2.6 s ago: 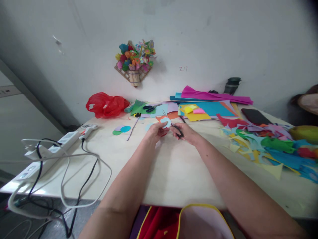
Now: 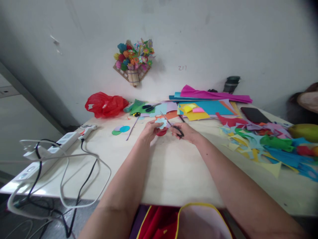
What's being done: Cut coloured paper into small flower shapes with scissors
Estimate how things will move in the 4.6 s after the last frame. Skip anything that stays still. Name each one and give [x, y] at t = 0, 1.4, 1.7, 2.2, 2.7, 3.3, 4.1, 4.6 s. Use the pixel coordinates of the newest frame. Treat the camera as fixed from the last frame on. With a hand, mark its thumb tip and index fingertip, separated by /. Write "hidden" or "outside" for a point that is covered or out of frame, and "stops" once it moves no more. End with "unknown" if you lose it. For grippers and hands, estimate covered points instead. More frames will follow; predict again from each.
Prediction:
right hand: [166, 130]/[170, 131] [166, 128]/[170, 131] [167, 129]/[170, 131] [166, 129]/[171, 131] [167, 129]/[171, 131] [169, 129]/[173, 133] [169, 131]/[176, 133] [170, 131]/[177, 133]

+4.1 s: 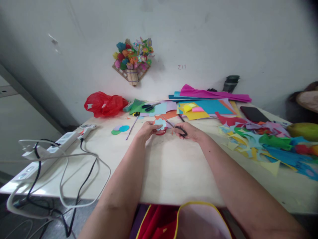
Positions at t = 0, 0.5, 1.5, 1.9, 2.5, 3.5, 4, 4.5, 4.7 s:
black-handled scissors: [176, 127] [176, 127] [176, 127] [177, 128] [177, 128] [183, 124] [179, 130] [183, 135] [183, 135]
light blue and orange paper flower: [160, 124] [161, 124] [160, 125] [160, 125] [160, 125] [157, 122] [161, 121] [167, 125] [168, 126]
left hand: [163, 126]/[162, 126] [163, 126]/[161, 126] [162, 126]/[161, 125] [162, 127]/[161, 126] [162, 127]/[161, 126] [159, 123]/[158, 122] [163, 123]/[162, 120] [167, 127]/[167, 123] [167, 124]/[168, 124]
right hand: [168, 130]/[175, 132] [169, 130]/[176, 133] [170, 130]/[173, 133] [171, 131]/[173, 134] [173, 133]/[173, 134] [177, 129]/[181, 130] [183, 134]/[183, 131] [171, 126]/[167, 126] [172, 124]/[169, 126]

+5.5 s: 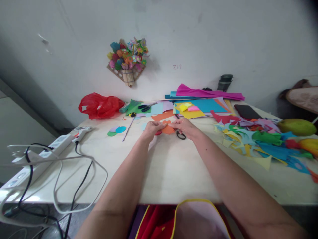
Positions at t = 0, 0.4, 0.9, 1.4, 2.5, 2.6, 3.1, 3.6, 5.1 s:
light blue and orange paper flower: [167, 127] [167, 127] [168, 127] [168, 127] [167, 127] [167, 127] [167, 124] [164, 121] [163, 123]

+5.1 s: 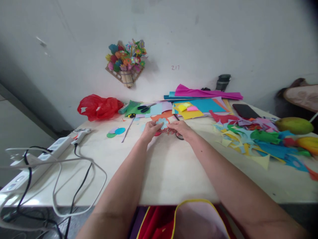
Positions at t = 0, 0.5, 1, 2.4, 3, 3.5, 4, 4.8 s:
black-handled scissors: [177, 135] [177, 135] [177, 135] [176, 128] [178, 123] [179, 130] [176, 129] [176, 130]
light blue and orange paper flower: [162, 123] [163, 125] [163, 123] [155, 122] [153, 122] [153, 122] [157, 123] [160, 124]
left hand: [166, 123]/[164, 125] [168, 124]/[165, 126] [166, 124]/[163, 125] [157, 122]/[156, 122] [154, 123]/[153, 121] [154, 122]/[152, 122] [158, 124]/[156, 123] [161, 125]/[158, 125]
right hand: [165, 125]/[168, 129] [165, 125]/[170, 128] [164, 124]/[169, 127] [183, 130]/[179, 129] [172, 125]/[175, 128] [175, 130]/[177, 134] [172, 127]/[172, 133] [170, 129]/[172, 134]

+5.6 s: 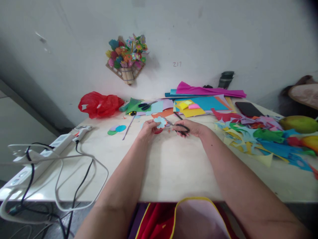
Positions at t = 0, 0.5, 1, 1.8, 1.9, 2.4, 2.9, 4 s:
light blue and orange paper flower: [160, 122] [160, 123] [160, 124] [159, 125] [159, 125] [159, 125] [159, 125] [154, 120]
right hand: [171, 128]/[173, 131] [172, 129]/[173, 132] [173, 130]/[174, 133] [173, 131]/[173, 132] [173, 131]/[173, 132] [174, 132]/[173, 133] [174, 131]/[173, 132] [176, 135]/[180, 133]

